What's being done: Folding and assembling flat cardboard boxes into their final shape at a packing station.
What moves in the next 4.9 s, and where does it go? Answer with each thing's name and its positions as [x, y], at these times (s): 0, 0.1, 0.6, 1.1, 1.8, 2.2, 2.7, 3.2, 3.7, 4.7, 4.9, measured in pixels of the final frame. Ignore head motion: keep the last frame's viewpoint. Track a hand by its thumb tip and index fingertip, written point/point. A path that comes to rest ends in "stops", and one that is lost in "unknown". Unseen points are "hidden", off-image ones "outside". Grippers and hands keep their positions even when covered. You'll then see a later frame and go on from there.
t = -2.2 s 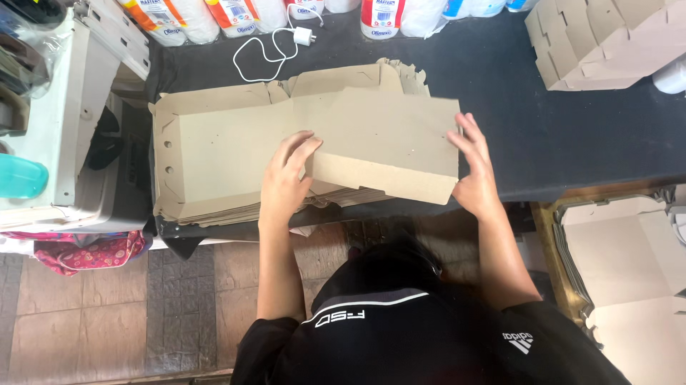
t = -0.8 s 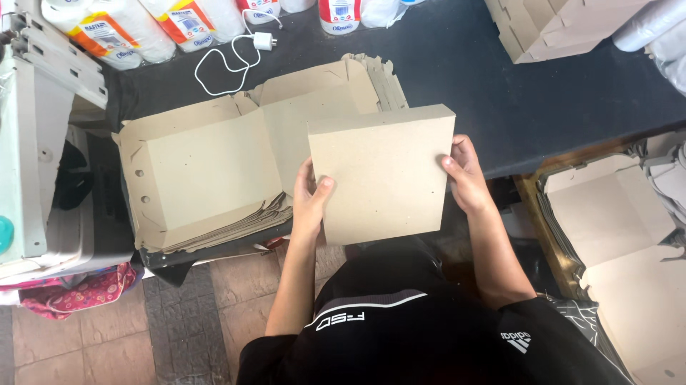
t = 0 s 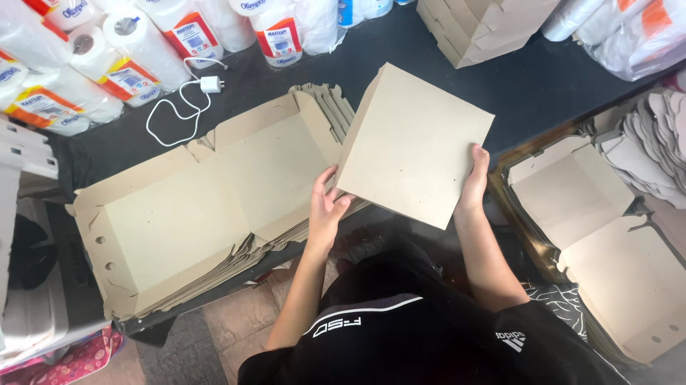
brown cardboard pizza box: [414, 145] [423, 141] [483, 101] outside outside outside outside outside outside stops
left hand: [352, 199]/[336, 167] [368, 193]/[346, 162] [416, 132]/[389, 109] outside outside outside outside [491, 37]/[468, 12] [486, 50]/[468, 21] [364, 177]/[361, 164] [334, 208]/[332, 190]
right hand: [478, 147]/[471, 157] [488, 143]/[479, 153] [556, 114]/[547, 106] [592, 52]/[610, 51] outside outside outside [521, 7]/outside [513, 15]/outside [374, 139]/[368, 126] [357, 162]/[350, 152]

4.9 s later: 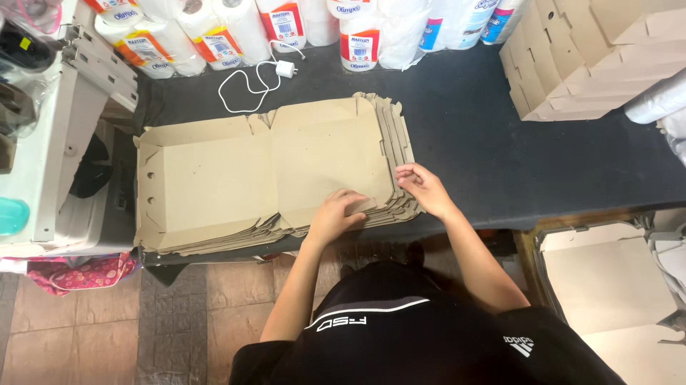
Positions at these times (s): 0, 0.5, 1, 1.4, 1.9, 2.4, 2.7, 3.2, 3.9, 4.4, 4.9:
left hand: [364, 217]/[368, 199] [353, 214]/[356, 203] [355, 195]/[360, 190] [348, 182]/[353, 177] [352, 184]/[357, 178] [356, 190]/[357, 185] [354, 195]/[355, 191] [348, 200]/[349, 195] [358, 204]/[359, 202] [358, 208]/[358, 205] [344, 210]/[346, 204]
right hand: [400, 181]/[397, 169] [393, 190]/[395, 176] [404, 185]/[402, 171] [397, 179]/[400, 157] [371, 175]/[386, 143] [361, 185]/[374, 145] [370, 159]/[378, 135] [356, 104]/[358, 100] [361, 96]/[351, 94] [350, 101]/[350, 99] [352, 91]/[350, 97]

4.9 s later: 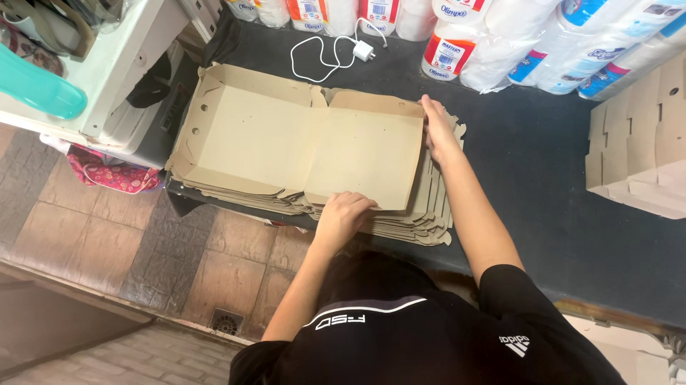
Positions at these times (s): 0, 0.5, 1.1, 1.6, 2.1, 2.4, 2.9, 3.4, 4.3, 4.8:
brown cardboard pizza box: [313, 144] [305, 140] [299, 139] [294, 131] [302, 124] [325, 117] [334, 134] [339, 135] [352, 137] [346, 136]
left hand: [371, 212]/[375, 206] [313, 203]/[320, 193] [300, 196]/[301, 188] [271, 199]/[266, 184] [234, 178]/[237, 171] [233, 166]/[235, 164] [258, 156]/[255, 158] [276, 152]/[270, 155] [300, 163]/[295, 159] [237, 147]/[223, 129]
right hand: [424, 97]/[418, 102] [391, 137]/[379, 145] [299, 175]/[296, 185] [278, 178]/[291, 180] [295, 158]/[285, 163] [329, 151]/[320, 143] [342, 157]/[350, 159] [351, 162]/[367, 159] [356, 175]/[375, 168] [366, 184]/[376, 176]

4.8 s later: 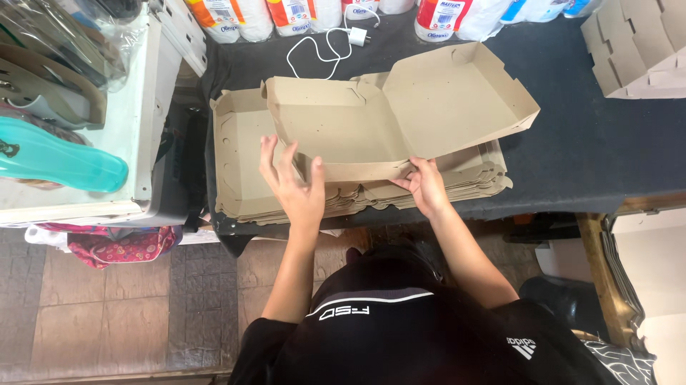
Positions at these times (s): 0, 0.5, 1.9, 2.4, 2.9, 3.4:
brown cardboard pizza box: [397, 115] [391, 123] [413, 123] [405, 125] [408, 123] [413, 120]
left hand: [316, 156]/[298, 142] [308, 157]/[282, 134] [395, 194]/[382, 146] [355, 152]/[356, 134] [348, 153]/[356, 132] [369, 166]/[349, 131]
right hand: [413, 160]/[415, 150] [400, 174]/[393, 177] [387, 175]/[376, 160] [372, 194]/[369, 170] [378, 177]/[381, 158] [378, 175]/[376, 149]

